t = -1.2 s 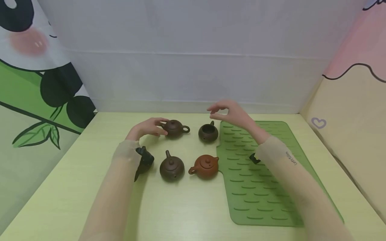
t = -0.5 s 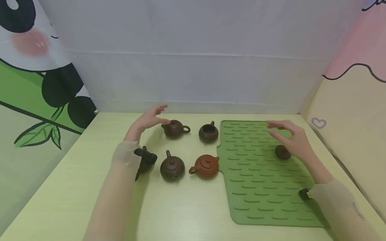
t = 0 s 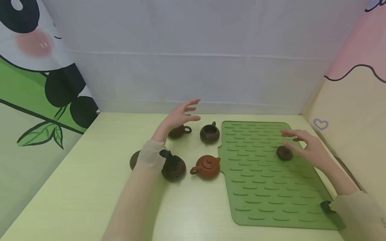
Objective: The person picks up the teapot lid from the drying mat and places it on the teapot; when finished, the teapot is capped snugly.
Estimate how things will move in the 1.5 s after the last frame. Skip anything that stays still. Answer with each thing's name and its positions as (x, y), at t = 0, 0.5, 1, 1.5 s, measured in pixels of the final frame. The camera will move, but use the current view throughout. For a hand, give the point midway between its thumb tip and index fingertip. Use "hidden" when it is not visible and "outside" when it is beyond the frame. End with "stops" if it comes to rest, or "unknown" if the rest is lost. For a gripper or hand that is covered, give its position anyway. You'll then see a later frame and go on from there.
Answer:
left hand: (195, 109) (204, 125) (200, 131) (199, 131)
right hand: (276, 138) (278, 148) (278, 152) (280, 152)

